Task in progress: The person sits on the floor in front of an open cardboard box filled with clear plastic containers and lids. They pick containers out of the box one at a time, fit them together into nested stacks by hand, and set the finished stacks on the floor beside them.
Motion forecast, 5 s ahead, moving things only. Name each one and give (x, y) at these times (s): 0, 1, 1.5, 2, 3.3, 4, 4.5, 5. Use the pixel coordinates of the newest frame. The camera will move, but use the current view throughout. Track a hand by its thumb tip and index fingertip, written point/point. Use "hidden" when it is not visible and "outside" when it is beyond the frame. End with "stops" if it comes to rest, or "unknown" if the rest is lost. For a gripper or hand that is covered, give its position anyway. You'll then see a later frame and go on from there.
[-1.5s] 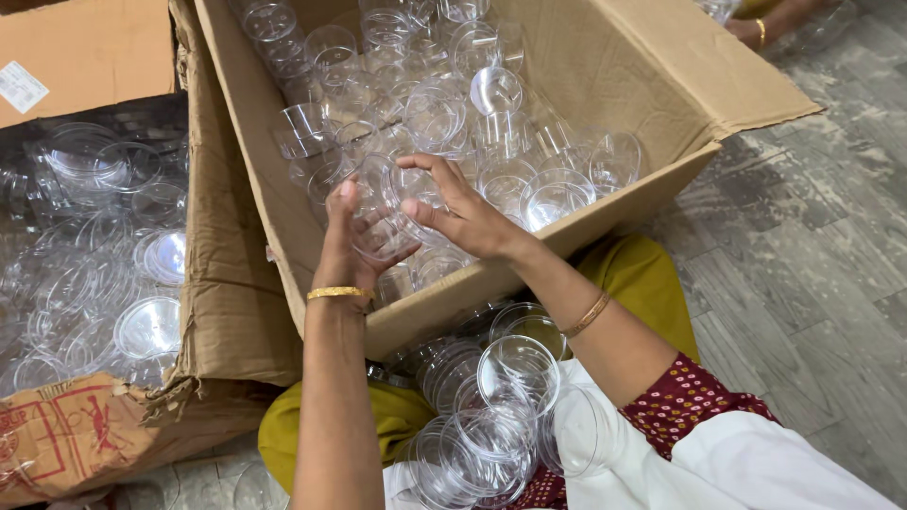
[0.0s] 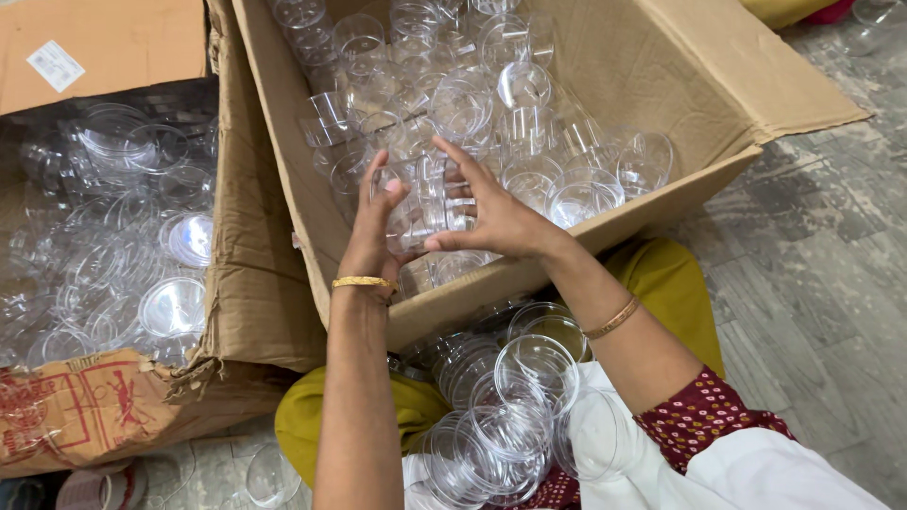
clear plastic container with lid: (424, 205) (423, 205) (426, 210) (444, 201) (432, 192) (427, 200) (465, 217) (746, 256)
left hand: (394, 185)/(381, 155) (393, 179)/(394, 157) (397, 180)/(403, 163) (461, 216)/(427, 146) (445, 191)/(396, 137) (374, 173)/(386, 158) (436, 176)/(436, 165) (420, 168)/(406, 168)
right hand: (432, 251)/(438, 140) (430, 261)/(426, 152) (429, 259)/(429, 156) (454, 183)/(451, 135) (454, 231)/(450, 140) (448, 246)/(457, 151) (470, 263)/(474, 177) (732, 277)/(794, 243)

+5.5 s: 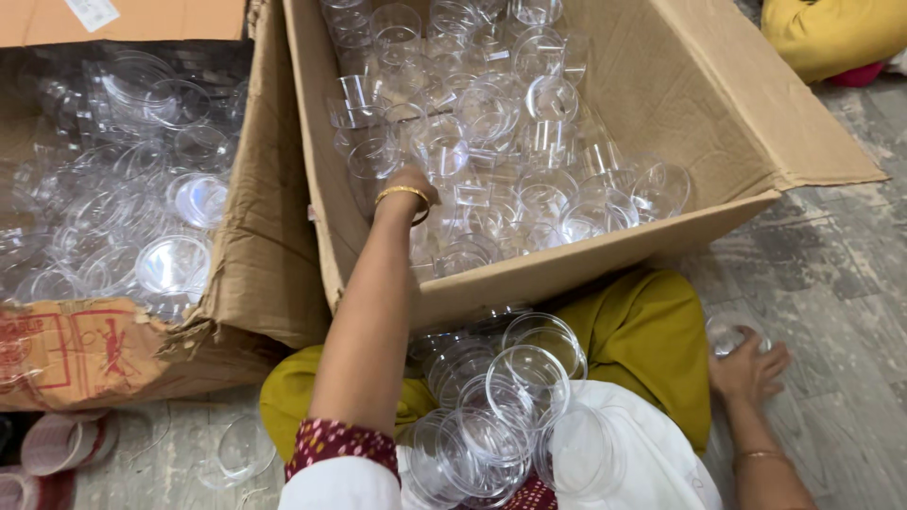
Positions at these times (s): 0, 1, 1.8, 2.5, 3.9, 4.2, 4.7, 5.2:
clear plastic container: hidden (491, 165) (426, 203) (451, 212) (788, 315) (752, 336) (759, 348) (759, 348)
clear round lid: hidden hidden (503, 187) (498, 193) (809, 304) (759, 325) hidden hidden
left hand: (437, 196)/(425, 191) (453, 188)/(429, 129) (386, 170)/(404, 138) (433, 163)/(440, 147) (399, 150)/(428, 153) (399, 153)/(439, 162) (418, 157)/(448, 167) (444, 163)/(451, 152)
right hand: (696, 336)/(746, 321) (502, 164)/(522, 138) (476, 237)/(485, 144) (485, 241)/(504, 136) (762, 321)/(850, 276) (719, 348)/(776, 303) (709, 216)/(718, 192) (584, 136)/(577, 130)

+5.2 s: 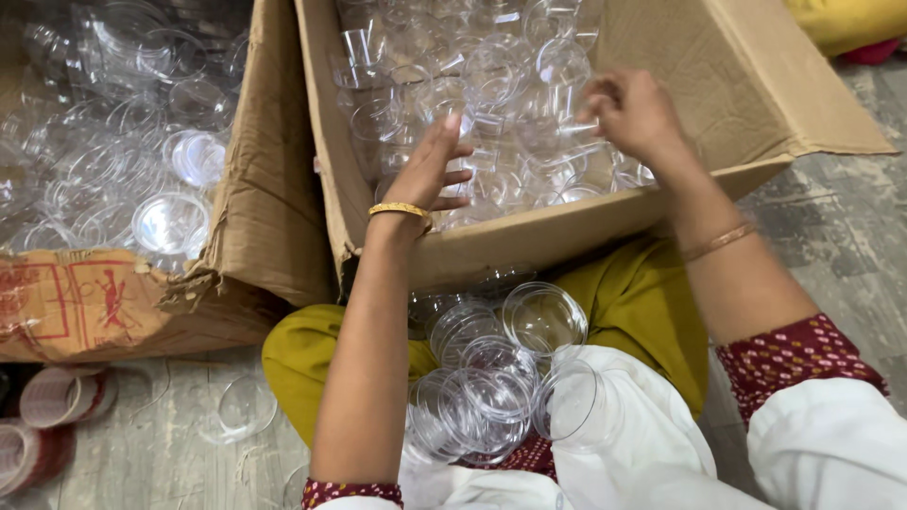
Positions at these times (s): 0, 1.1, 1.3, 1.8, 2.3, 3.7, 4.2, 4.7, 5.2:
clear plastic container: (556, 120) (433, 137) (444, 146) (453, 156) (446, 162) (778, 294) (779, 296) (800, 308) (800, 308)
clear round lid: hidden (569, 131) (486, 139) (486, 145) (468, 158) (792, 287) (793, 291) (809, 308) (809, 308)
left hand: (453, 119)/(459, 111) (396, 114)/(408, 103) (403, 116)/(416, 110) (439, 122)/(432, 118) (442, 127)/(437, 120) (435, 148)/(421, 134) (437, 147)/(420, 133) (442, 148)/(429, 134) (450, 149)/(437, 134)
right hand: (594, 100)/(587, 94) (568, 128)/(570, 92) (488, 129)/(489, 120) (476, 187)/(488, 83) (471, 204)/(468, 113) (753, 308)/(811, 255) (753, 310)/(815, 262) (705, 209)/(717, 187) (479, 217)/(447, 174)

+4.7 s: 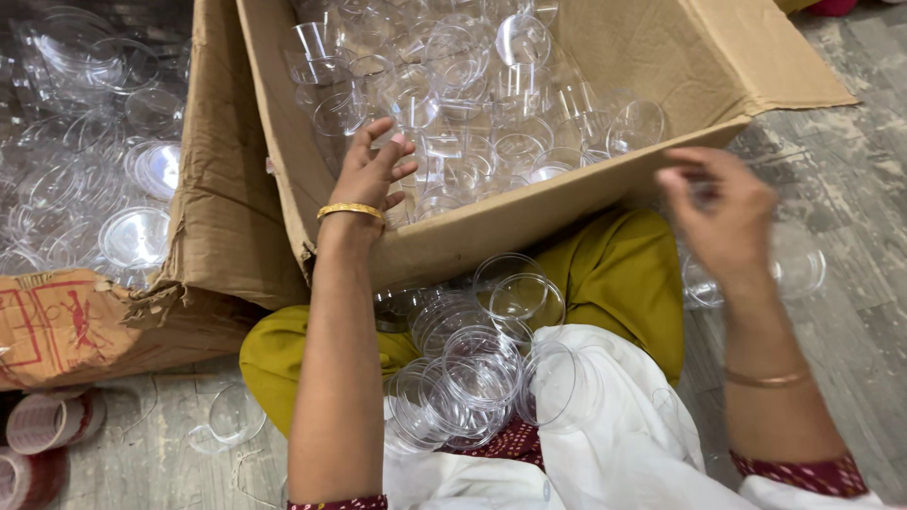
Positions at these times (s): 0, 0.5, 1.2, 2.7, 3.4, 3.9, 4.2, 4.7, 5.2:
clear plastic container: hidden hidden hidden (319, 101) (391, 136) (399, 135) (407, 130) (401, 136) (408, 138)
clear round lid: hidden hidden hidden (420, 299) (428, 123) (426, 120) (431, 121) (420, 128) (401, 100)
left hand: (402, 137)/(390, 124) (413, 137)/(401, 123) (407, 138)/(391, 121) (259, 129)/(291, 91) (363, 106)/(369, 97) (370, 102)/(388, 107) (371, 104)/(389, 107) (372, 105)/(390, 106) (398, 118)/(376, 91)
right hand: (669, 177)/(680, 153) (452, 204)/(417, 164) (449, 179)/(439, 166) (425, 309)/(429, 288) (433, 152)/(441, 96) (428, 167)/(428, 61) (426, 172)/(426, 67) (430, 177)/(428, 77) (429, 149)/(442, 90)

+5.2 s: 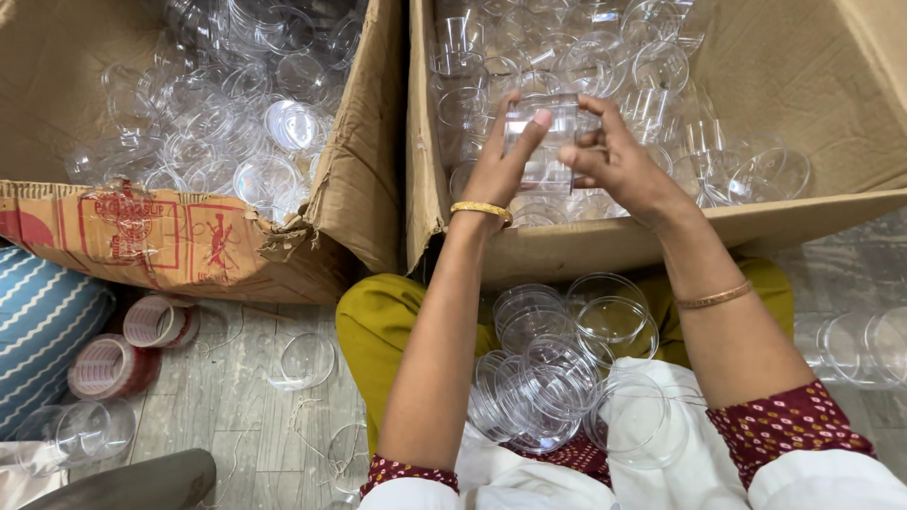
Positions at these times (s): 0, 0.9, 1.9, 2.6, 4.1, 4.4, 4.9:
clear plastic container: (544, 143) outside outside outside stops
clear round lid: (548, 106) outside outside stops
clear plastic container: hidden hidden hidden hidden (495, 145) (492, 139) (524, 141)
clear round lid: hidden hidden hidden hidden hidden (484, 312) (581, 152)
left hand: (541, 122)/(514, 94) (528, 143)/(531, 144) (519, 145)/(516, 149) (533, 160)/(530, 158) (481, 101)/(456, 98) (480, 99)/(453, 98) (498, 101)/(475, 92)
right hand: (567, 158)/(581, 104) outside (899, 343)/outside (551, 139)/(553, 113) (498, 325)/(494, 321) (482, 332)/(474, 306) (581, 129)/(573, 109)

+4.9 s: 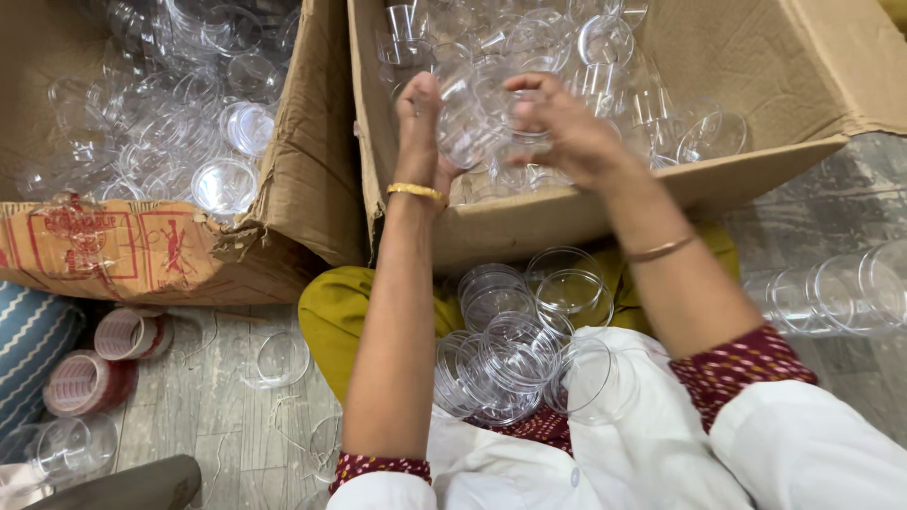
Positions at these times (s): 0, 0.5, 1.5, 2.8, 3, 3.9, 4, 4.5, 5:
clear plastic container: (465, 122) (458, 124) (484, 126) (480, 137) (472, 136) (481, 155) (478, 156) (476, 163) (463, 174)
clear round lid: (519, 127) (501, 127) (520, 115) (511, 130) (498, 129) (511, 142) (509, 144) (509, 153) (512, 162)
left hand: (428, 83)/(415, 77) (442, 95)/(425, 81) (460, 88)/(469, 106) (463, 101)/(474, 114) (461, 102)/(473, 118) (488, 121)/(488, 100) (484, 127)/(482, 104) stops
right hand: (513, 103)/(508, 85) (499, 113)/(505, 108) (498, 160)/(523, 43) (497, 177)/(506, 75) (495, 180)/(502, 79) (511, 186)/(496, 87) (509, 192)/(496, 97) (512, 205)/(496, 99) (513, 217)/(488, 116)

